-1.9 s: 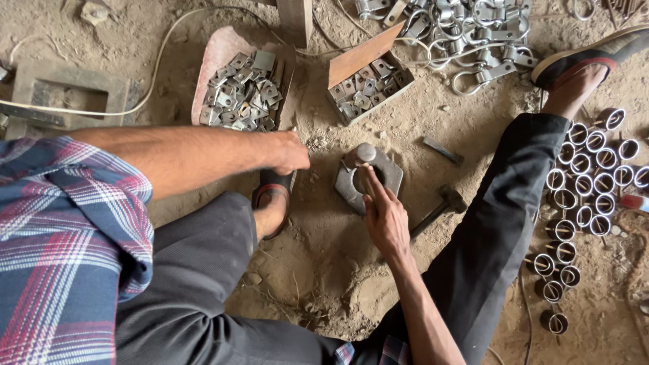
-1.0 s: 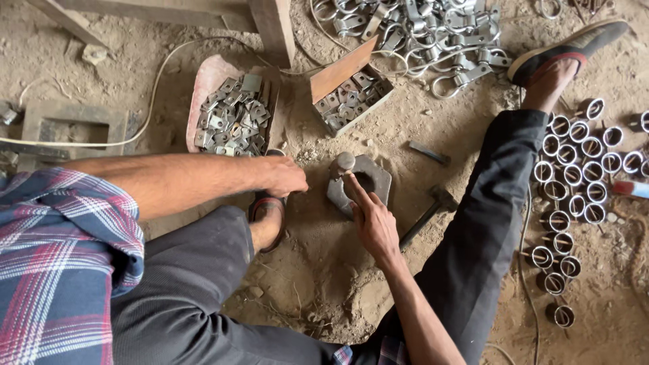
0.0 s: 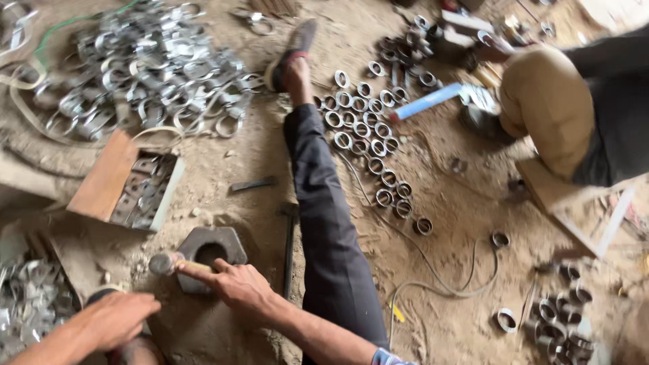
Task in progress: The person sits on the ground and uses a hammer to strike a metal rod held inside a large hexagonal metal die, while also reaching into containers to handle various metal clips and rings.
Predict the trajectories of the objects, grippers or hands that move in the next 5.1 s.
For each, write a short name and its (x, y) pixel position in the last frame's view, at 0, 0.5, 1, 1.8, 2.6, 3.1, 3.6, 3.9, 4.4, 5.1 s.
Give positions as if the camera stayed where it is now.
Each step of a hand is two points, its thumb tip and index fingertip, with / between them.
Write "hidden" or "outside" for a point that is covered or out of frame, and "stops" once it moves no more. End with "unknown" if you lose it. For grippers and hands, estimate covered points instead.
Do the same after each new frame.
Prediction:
wooden-handled hammer: (185, 268) (191, 269) (187, 265) (179, 259) (178, 259) (177, 260) (176, 247) (157, 261) (170, 263) (175, 261)
small metal clip: hidden hidden hidden (145, 269) (138, 287) (142, 284) (141, 278) stops
left hand: (143, 322)/(163, 305) (163, 299)/(154, 277) (169, 282)/(169, 261) (158, 267)/(158, 253) (152, 280)/(154, 265) (149, 281)/(153, 269) (116, 302)/(118, 297) (122, 335)/(121, 328) (116, 331)/(115, 327) (125, 330)/(124, 327)
right hand: (227, 283)/(190, 266) (217, 284)/(188, 261) (209, 289)/(188, 260) (209, 285)/(181, 257) (205, 283)/(178, 256) (204, 284)/(177, 256) (197, 274)/(180, 242) (186, 280)/(164, 253) (192, 284)/(170, 259) (198, 282)/(175, 253)

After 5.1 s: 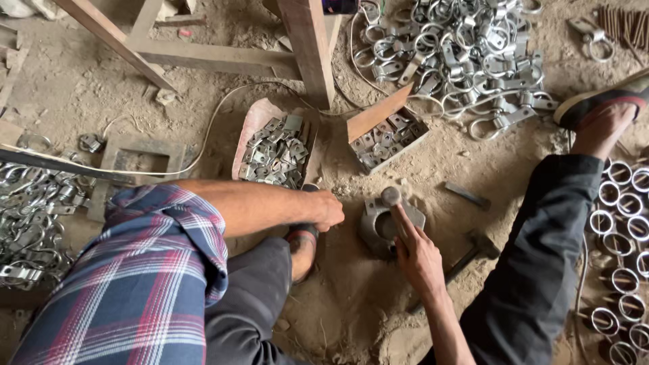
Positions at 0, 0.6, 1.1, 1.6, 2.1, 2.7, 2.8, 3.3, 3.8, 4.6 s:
right hand: (396, 237)/(400, 203) (392, 233)/(398, 201) (389, 235)/(387, 203) stops

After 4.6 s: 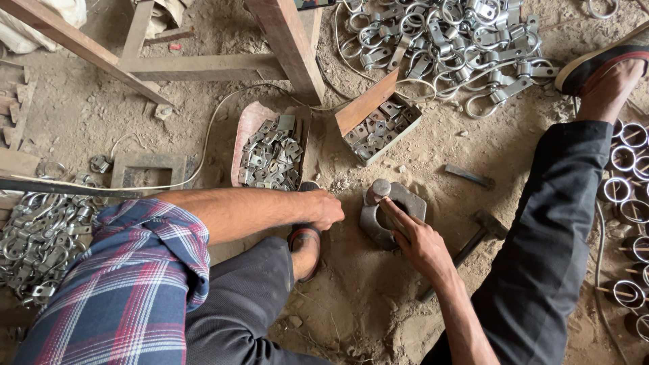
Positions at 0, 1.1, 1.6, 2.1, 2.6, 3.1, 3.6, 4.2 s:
wooden-handled hammer: (385, 201) (377, 199) (383, 201) (386, 201) (399, 195) (399, 195) (386, 204) (380, 200)
left hand: (325, 224)/(326, 219) (315, 230)/(320, 228) (322, 232)/(334, 228) (332, 216)/(341, 211) (327, 214)/(338, 209) (332, 217)/(343, 211) (320, 212)/(323, 210) (326, 219)/(333, 217)
right hand: (389, 232)/(386, 198) (386, 228)/(380, 195) (388, 232)/(384, 198) (395, 232)/(388, 198) (403, 225)/(403, 192) (403, 223)/(402, 189) (390, 231)/(391, 199) (387, 231)/(385, 196)

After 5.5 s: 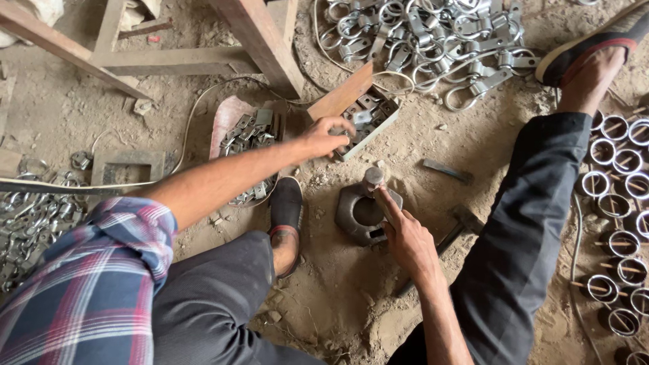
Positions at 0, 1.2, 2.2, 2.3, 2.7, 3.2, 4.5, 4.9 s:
small metal clip: hidden hidden hidden hidden hidden (267, 169) (322, 191) (342, 184)
left hand: (341, 146)/(351, 135) (246, 178)/(249, 161) (268, 174)/(278, 163) (266, 174)/(278, 162) (265, 179)/(272, 159) (270, 176)/(271, 172) (334, 196)/(333, 192) (340, 192)/(344, 178)

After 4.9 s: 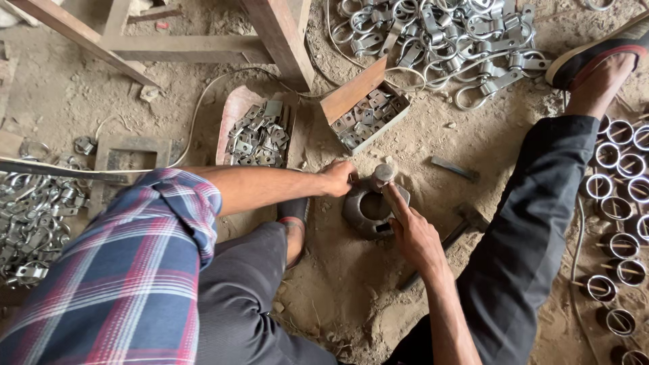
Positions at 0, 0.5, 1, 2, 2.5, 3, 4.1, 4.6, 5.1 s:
wooden-handled hammer: (387, 187) (386, 188) (387, 189) (386, 192) (387, 189) (391, 171) (374, 181) (373, 190) (396, 180)
left hand: (349, 188)/(354, 175) (348, 190)/(351, 177) (348, 186)/(353, 181) (344, 186)/(348, 182) (330, 170)/(344, 170) (302, 185)/(305, 186) (299, 195)/(302, 194) (306, 208)/(314, 200) (309, 208)/(329, 204)
right hand: (390, 223)/(392, 182) (390, 224)/(391, 183) (390, 224)/(392, 184) (389, 226)/(392, 186) (388, 222)/(391, 184) (390, 206)/(394, 173) (377, 203)/(384, 183) (377, 212)/(389, 183) (399, 207)/(418, 204)

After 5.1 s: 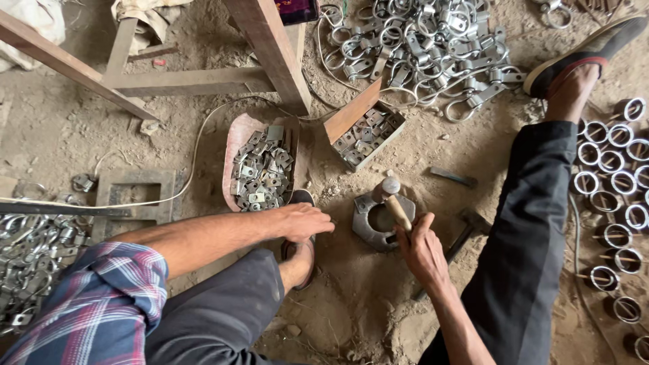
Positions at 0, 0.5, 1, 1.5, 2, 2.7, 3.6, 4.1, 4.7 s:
left hand: (306, 233)/(327, 228) (324, 228)/(337, 225) (328, 230)/(341, 225) (324, 228)/(333, 225) (316, 230)/(327, 227) stops
right hand: (398, 227)/(417, 223) (398, 227)/(411, 218) (399, 228)/(410, 214) (399, 229)/(408, 201) (400, 228)/(408, 199) stops

